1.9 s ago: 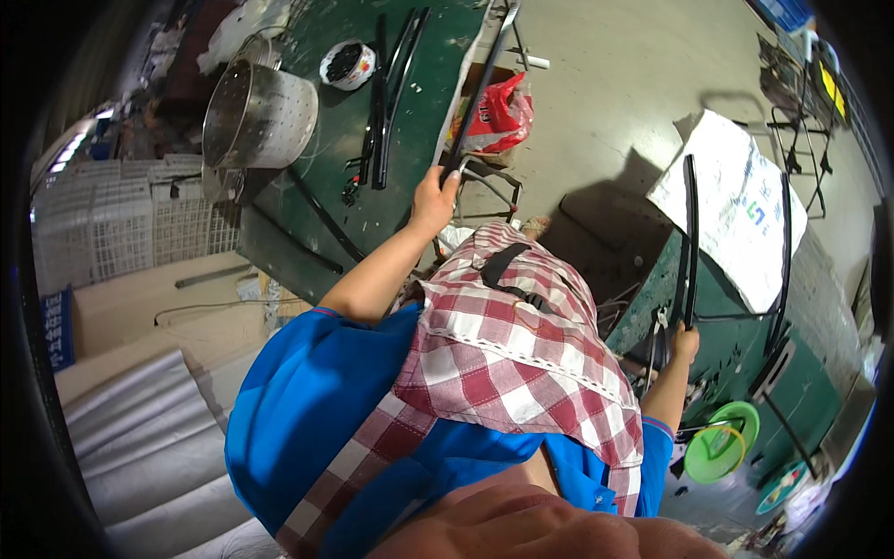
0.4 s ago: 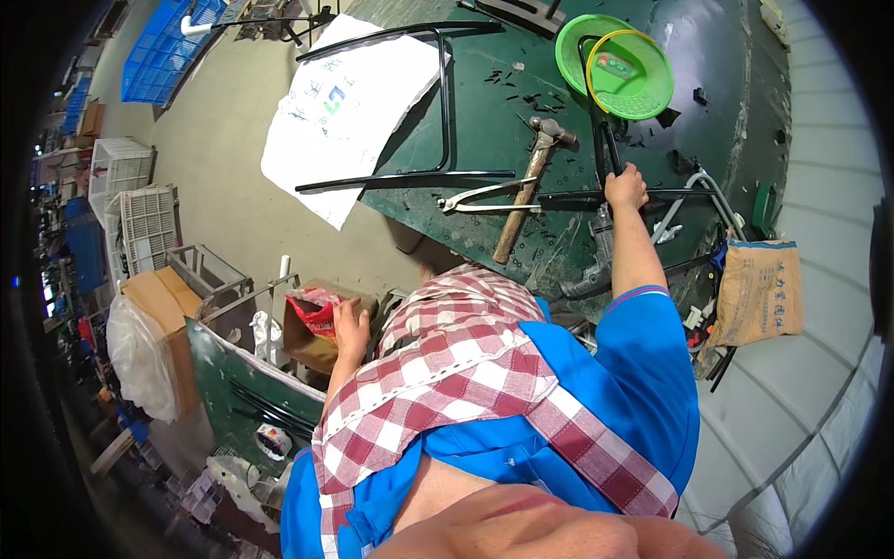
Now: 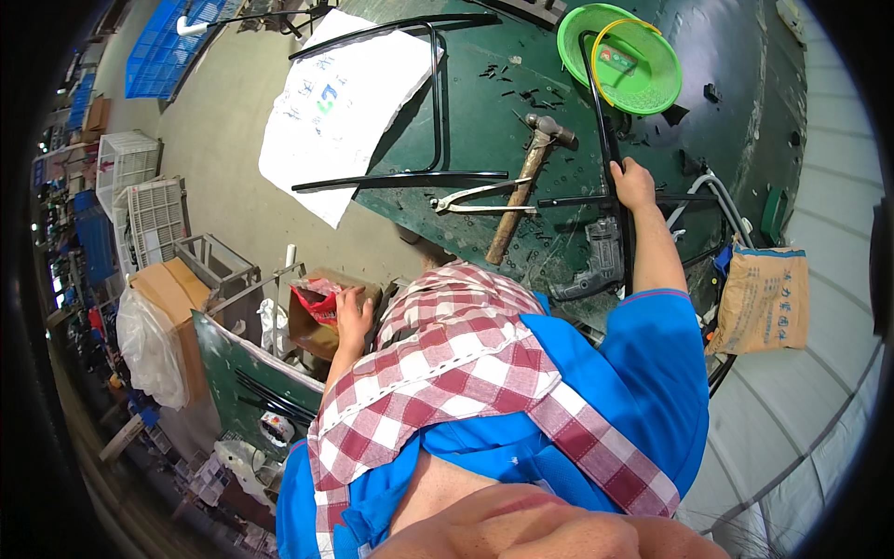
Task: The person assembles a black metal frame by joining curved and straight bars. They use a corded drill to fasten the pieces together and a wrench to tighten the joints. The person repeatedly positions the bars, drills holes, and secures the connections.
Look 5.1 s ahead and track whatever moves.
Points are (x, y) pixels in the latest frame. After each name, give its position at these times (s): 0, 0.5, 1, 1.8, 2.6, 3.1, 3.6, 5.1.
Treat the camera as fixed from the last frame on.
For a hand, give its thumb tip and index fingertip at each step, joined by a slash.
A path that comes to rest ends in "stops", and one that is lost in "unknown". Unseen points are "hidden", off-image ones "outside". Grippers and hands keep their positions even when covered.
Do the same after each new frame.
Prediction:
black metal frame with curved crossbar: (605, 133) (644, 148) (595, 167) (581, 186) (317, 150) (326, 165) (274, 256) (342, 435)
black metal frame with curved crossbar: hidden hidden (594, 182) (594, 182) (607, 179) (708, 257) (419, 183) (295, 304)
left hand: (367, 301)/(360, 288) (367, 282)/(362, 267) (372, 296)/(368, 282) (537, 274)/(541, 232) (347, 259)/(362, 265) (353, 274)/(361, 277) (334, 305)/(329, 306) (376, 389)/(366, 396)
right hand: (613, 165)/(623, 166) (647, 142)/(658, 140) (634, 221)/(654, 234) (707, 251)/(698, 251) (608, 206)/(622, 200) (761, 201)/(745, 208) (605, 113)/(598, 149) (310, 293)/(329, 293)

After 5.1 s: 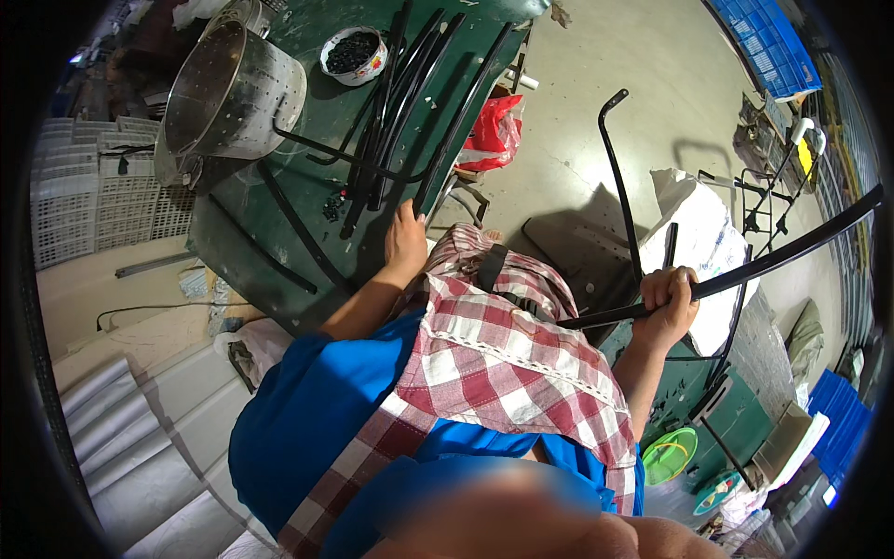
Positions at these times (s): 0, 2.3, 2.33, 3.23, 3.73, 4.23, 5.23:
black metal frame with curved crossbar: (691, 358) (691, 358) (691, 358) (691, 358) (691, 358) (692, 346) (717, 317)
black metal frame with curved crossbar: (356, 161) (361, 141) (361, 141) hidden hidden hidden hidden
black metal frame with curved crossbar: (622, 196) (497, 210) (497, 210) (403, 147) hidden hidden hidden
left hand: (423, 216)/(409, 199) (466, 217)/(449, 206) (464, 215)/(447, 204) (371, 157)/(382, 131) (442, 128)/(452, 103) (544, 188)/(564, 174) (516, 211)/(513, 186)
right hand: (681, 271)/(674, 287) (548, 250)/(550, 232) (546, 250)/(550, 231) (551, 265)/(553, 259) (634, 341)/(652, 344) (633, 344)/(638, 351) (617, 379)/(627, 379)

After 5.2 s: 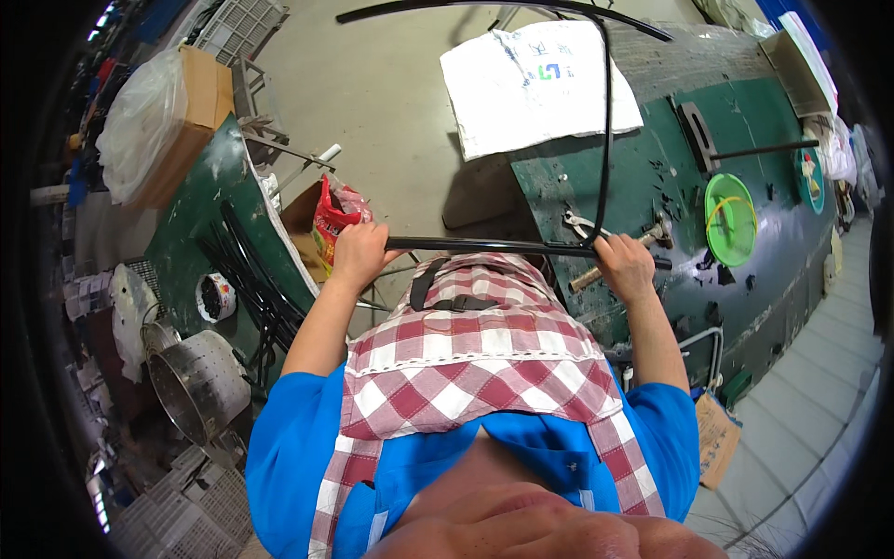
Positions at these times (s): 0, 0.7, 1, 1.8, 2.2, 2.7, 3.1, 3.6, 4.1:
black metal frame with curved crossbar: (608, 133) (455, 92) (443, 95) (486, 122) (511, 165) (561, 159) (586, 165) (578, 207) (622, 351)
left hand: (402, 249)/(381, 239) (417, 260)/(400, 254) (411, 271)/(394, 264) (421, 287)/(402, 277) (397, 305)/(379, 292) (412, 296)/(402, 285) (472, 311)/(469, 306) (463, 324)/(477, 351) (493, 264)/(479, 261)
right hand: (600, 256)/(604, 249) (552, 194)/(559, 190) (567, 189)/(575, 182) (613, 178)/(610, 169) (656, 166)/(677, 142) (622, 252)/(630, 242) (591, 300)/(598, 291) (591, 324)/(594, 318) (595, 318)/(598, 314)

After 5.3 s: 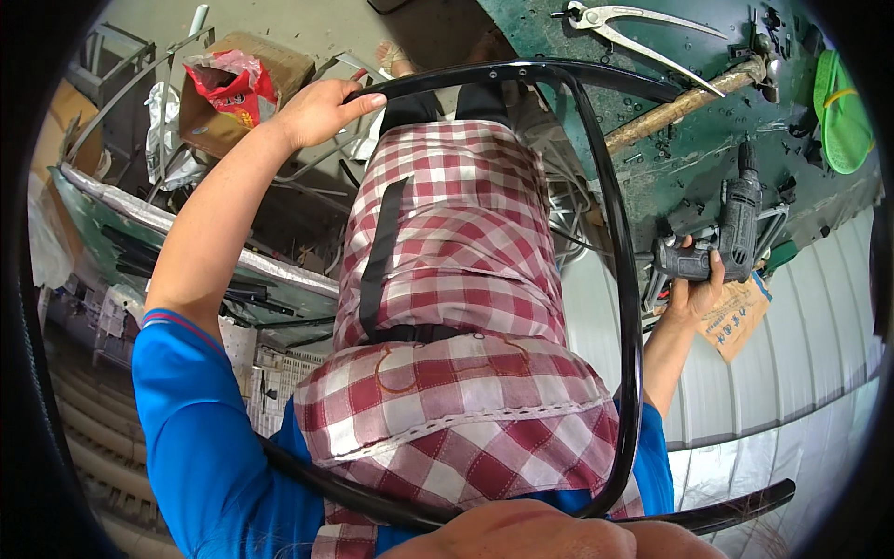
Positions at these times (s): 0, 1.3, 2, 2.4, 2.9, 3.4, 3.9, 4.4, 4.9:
black metal frame with curved crossbar: (629, 286) (629, 280) (634, 284) (637, 276) (639, 277) (642, 275) (639, 285) (638, 278) (637, 276)
dark gray corded drill: (733, 228) (574, 216) (572, 230) (561, 222) (549, 220) stops
left hand: (384, 101)/(350, 113) (388, 102)/(350, 111) (389, 107)/(351, 114) (390, 119)/(356, 129) (389, 119)/(358, 128) (394, 114)/(361, 123) stops
right hand: (710, 251)/(706, 235) (573, 293)/(596, 265) (623, 301)/(634, 247) (625, 303)/(631, 250) (622, 296)/(618, 247) (607, 288)/(614, 249) (601, 286)/(604, 251) (604, 282)/(601, 248) (604, 277)/(601, 246)

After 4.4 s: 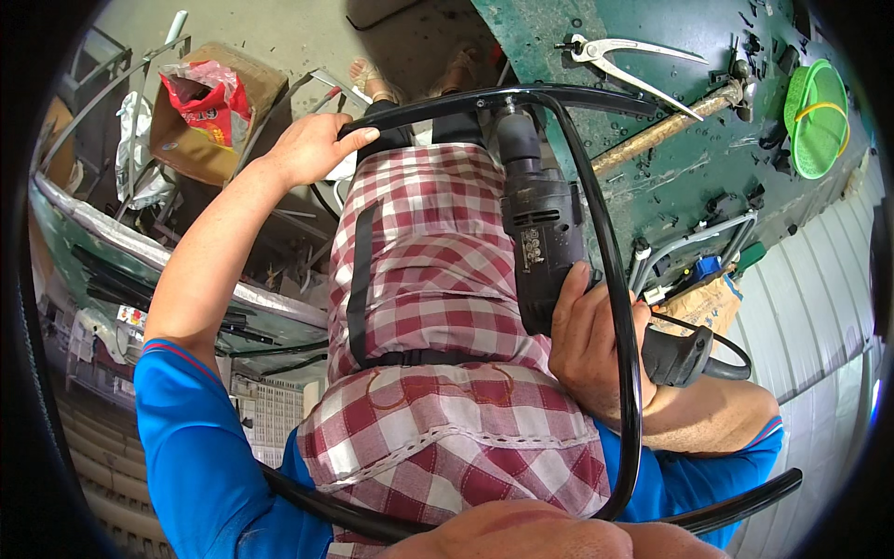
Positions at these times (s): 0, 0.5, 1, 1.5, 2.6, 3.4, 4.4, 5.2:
black metal frame with curved crossbar: (619, 291) (617, 288) (619, 286) (621, 287) (633, 289) (637, 282) (642, 281) (636, 290)
dark gray corded drill: (545, 240) (543, 239) (542, 237) (543, 236) (561, 256) (555, 246) (546, 240) (535, 237)
left hand: (374, 134)/(340, 143) (376, 135)/(341, 145) (374, 134)/(340, 145) (376, 135)/(344, 147) (388, 135)/(353, 143) (384, 133)/(354, 136) (383, 130)/(354, 130) (356, 145)/(352, 136)
right hand: (592, 297)/(589, 266) (592, 293)/(589, 263) (593, 291)/(586, 261) (591, 291)/(586, 262) (616, 324)/(630, 282) (567, 309)/(592, 264) (606, 313)/(602, 261) (589, 300)/(582, 267)

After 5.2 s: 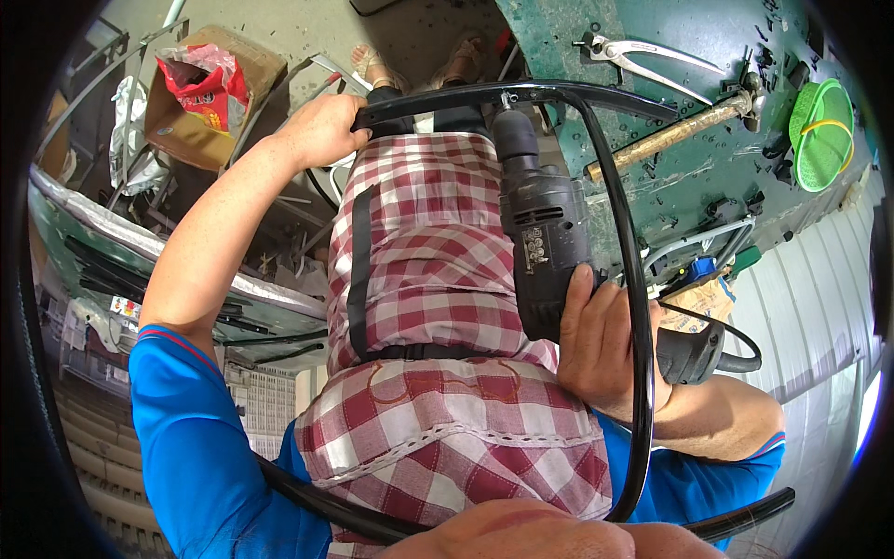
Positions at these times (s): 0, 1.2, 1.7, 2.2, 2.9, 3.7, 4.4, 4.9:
right hand: (595, 305)/(591, 273) (575, 293)/(581, 279) (578, 293)/(583, 278) (581, 295)/(581, 274) (579, 298)/(580, 274) (578, 295)/(580, 274) (575, 300)/(575, 274) (578, 304)/(577, 269)

